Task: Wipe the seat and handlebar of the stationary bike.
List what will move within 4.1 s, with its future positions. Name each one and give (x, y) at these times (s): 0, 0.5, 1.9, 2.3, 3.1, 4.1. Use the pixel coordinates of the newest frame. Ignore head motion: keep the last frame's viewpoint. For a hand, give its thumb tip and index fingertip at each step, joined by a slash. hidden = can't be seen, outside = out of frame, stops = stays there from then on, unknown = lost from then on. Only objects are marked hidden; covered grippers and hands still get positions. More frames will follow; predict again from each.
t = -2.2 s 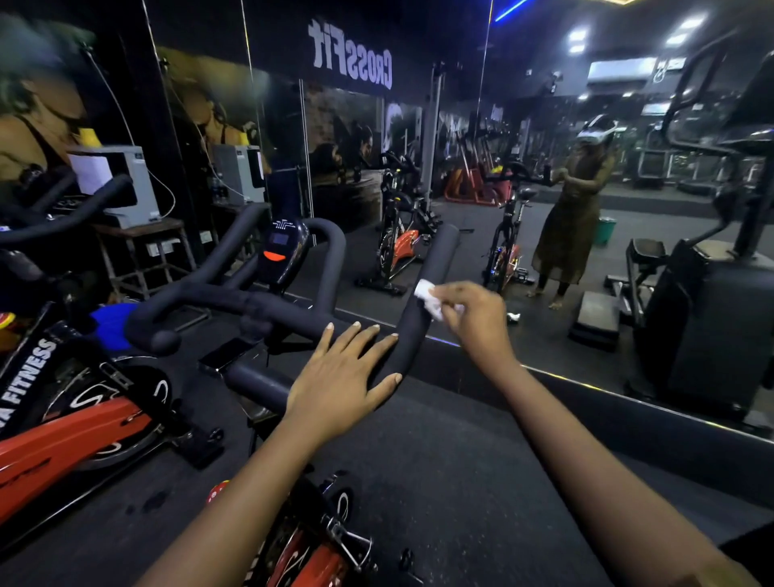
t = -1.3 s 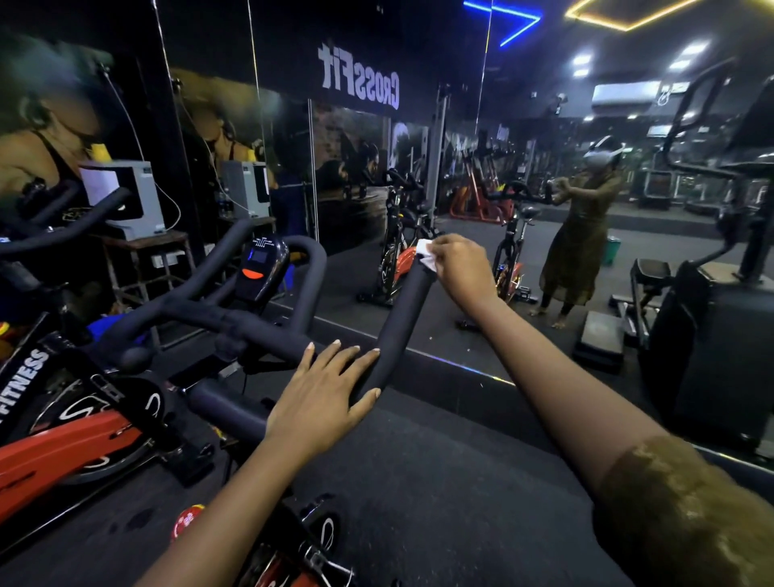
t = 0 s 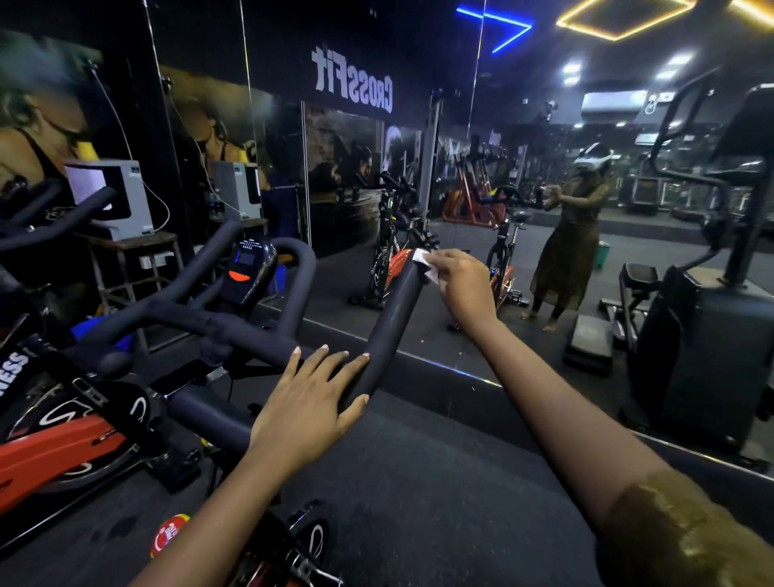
white cleaning wipe: (424, 263) (386, 377) (338, 347) (288, 341) (288, 314) (310, 275)
left hand: (362, 394)/(366, 341) (363, 396)/(365, 342) (266, 378)/(266, 336) (268, 378)/(260, 329) (285, 357)/(268, 318) (295, 340)/(272, 304)
right hand: (430, 278)/(424, 262) (391, 395)/(390, 369) (345, 337)/(337, 335) (312, 349)/(294, 351) (292, 317)/(289, 317) (316, 281)/(306, 270)

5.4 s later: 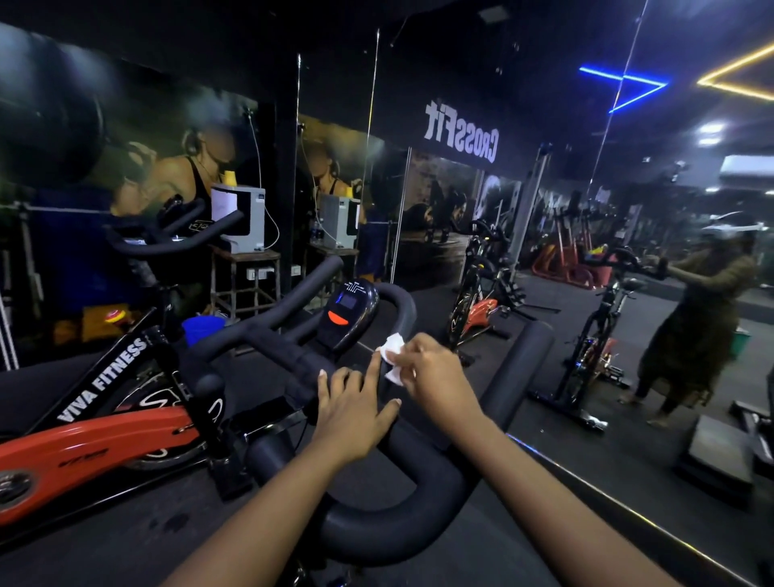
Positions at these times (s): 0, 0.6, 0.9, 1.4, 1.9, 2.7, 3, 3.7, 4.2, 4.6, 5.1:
white cleaning wipe: (392, 356) (387, 287) (405, 303) (406, 348) (403, 333) (373, 304) (354, 347) (353, 361) (173, 479) outside hidden
left hand: (395, 391)/(371, 341) (395, 390)/(372, 338) (396, 389)/(372, 338) (397, 392)/(372, 340) (403, 396)/(374, 345) (348, 417)/(342, 367) (352, 426)/(349, 376) (348, 422)/(348, 377) (122, 560)/(133, 486) unknown
right hand: (396, 376)/(385, 362) (409, 294)/(392, 291) (416, 309)/(407, 300) (408, 360)/(401, 344) (410, 344)/(401, 332) (383, 320)/(373, 304) (369, 352)/(355, 337) (373, 373)/(356, 361) (193, 501)/(162, 483) unknown

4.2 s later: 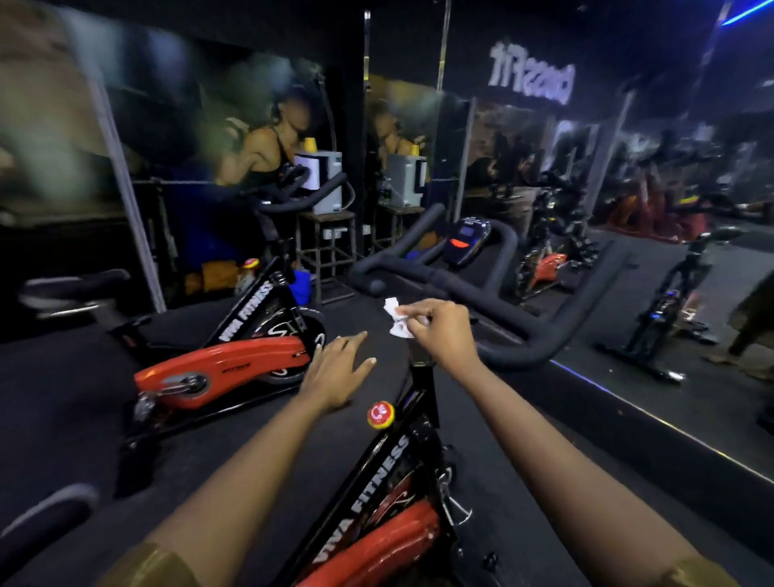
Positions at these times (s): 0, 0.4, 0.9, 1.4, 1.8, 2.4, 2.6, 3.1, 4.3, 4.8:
white cleaning wipe: (397, 317) (161, 480) outside outside outside outside outside (49, 280) (89, 273) (71, 284)
left hand: (367, 362)/(357, 333) (97, 552)/(93, 514) unknown
right hand: (408, 328)/(392, 319) (178, 478)/(148, 481) outside outside outside outside outside (50, 280)/(52, 280) (85, 278)/(91, 273) (73, 288)/(77, 279)

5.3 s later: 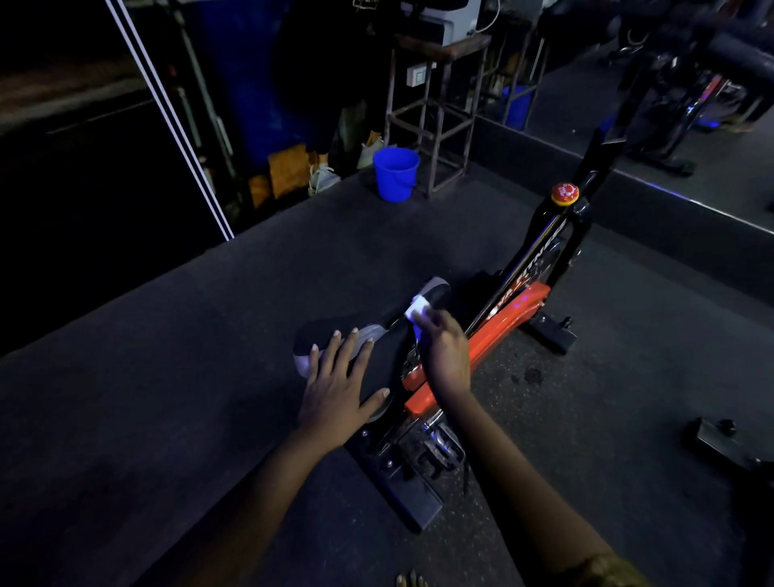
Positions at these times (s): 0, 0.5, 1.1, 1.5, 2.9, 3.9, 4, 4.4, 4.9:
white cleaning wipe: (417, 312) (418, 286) (345, 319) (308, 340) (429, 306) (407, 372) (397, 393) (402, 357) (370, 335)
left hand: (383, 387)/(364, 345) (383, 384)/(364, 341) (363, 414)/(346, 370) (362, 416)/(345, 373) (373, 402)/(361, 335) (374, 404)/(364, 337) (372, 403)/(363, 336) (360, 420)/(353, 352) (360, 390)/(346, 337)
right hand: (418, 335)/(415, 316) (425, 303)/(418, 293) (358, 329)/(345, 320) (325, 350)/(311, 344) (431, 336)/(426, 307) (406, 389)/(403, 369) (398, 408)/(394, 386) (410, 380)/(405, 354) (380, 344)/(366, 333)

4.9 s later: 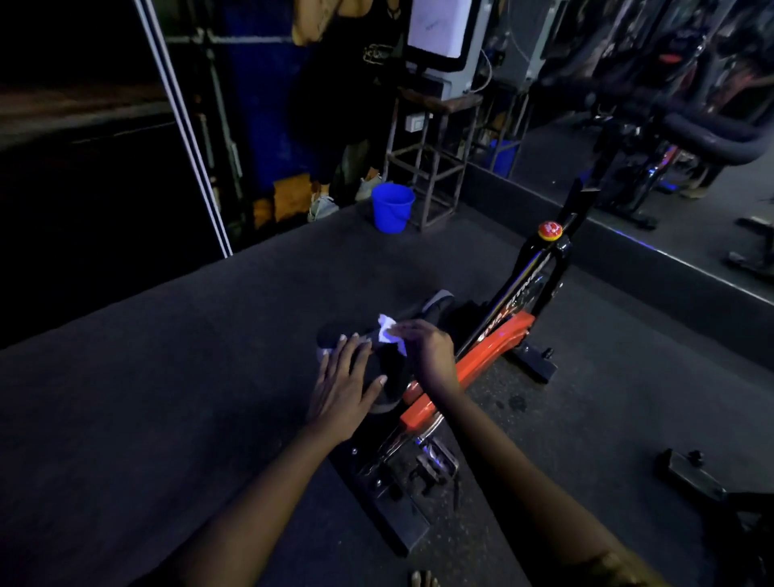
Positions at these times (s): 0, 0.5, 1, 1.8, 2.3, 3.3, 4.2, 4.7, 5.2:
white cleaning wipe: (389, 332) (370, 317) (397, 311) (425, 312) (436, 303) (581, 314) (761, 149) (688, 120) (694, 115)
left hand: (384, 375)/(367, 333) (395, 358)/(367, 345) (397, 351)/(369, 335) (408, 342)/(385, 326) (413, 344)/(390, 315) (503, 313)/(499, 283) (680, 161)/(676, 132) (651, 150)/(669, 121) (653, 146)/(667, 119)
right hand: (399, 340)/(386, 331) (384, 320)/(367, 317) (411, 304)/(390, 305) (430, 337)/(421, 320) (435, 321)/(430, 309) (593, 333)/(584, 315) outside/(764, 139) (679, 140)/(677, 135) (696, 127)/(678, 128)

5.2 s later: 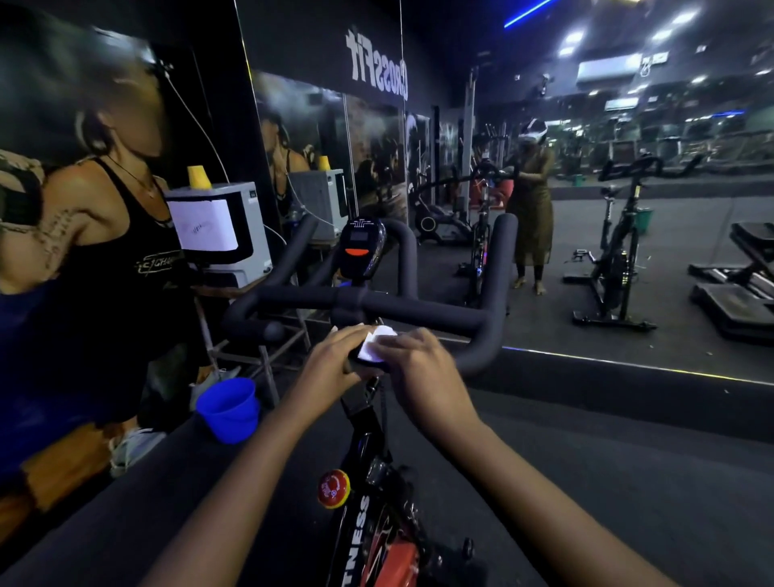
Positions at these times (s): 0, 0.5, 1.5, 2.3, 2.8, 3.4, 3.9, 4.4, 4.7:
white cleaning wipe: (376, 343) (435, 366) (482, 323) (492, 273) (499, 285) (499, 279) (509, 246) (520, 224) (514, 257)
left hand: (370, 373)/(373, 329) (379, 369)/(376, 321) (463, 379)/(447, 344) (519, 330)/(495, 290) (538, 332)/(503, 292) (515, 338)/(483, 317) (513, 337)/(485, 312) stops
right hand: (383, 365)/(370, 361) (451, 388)/(432, 368) (499, 346)/(478, 322) (516, 286)/(495, 272) (514, 292)/(497, 285) (506, 300)/(494, 289) (513, 264)/(506, 248) (527, 243)/(519, 226) (520, 276)/(515, 253)

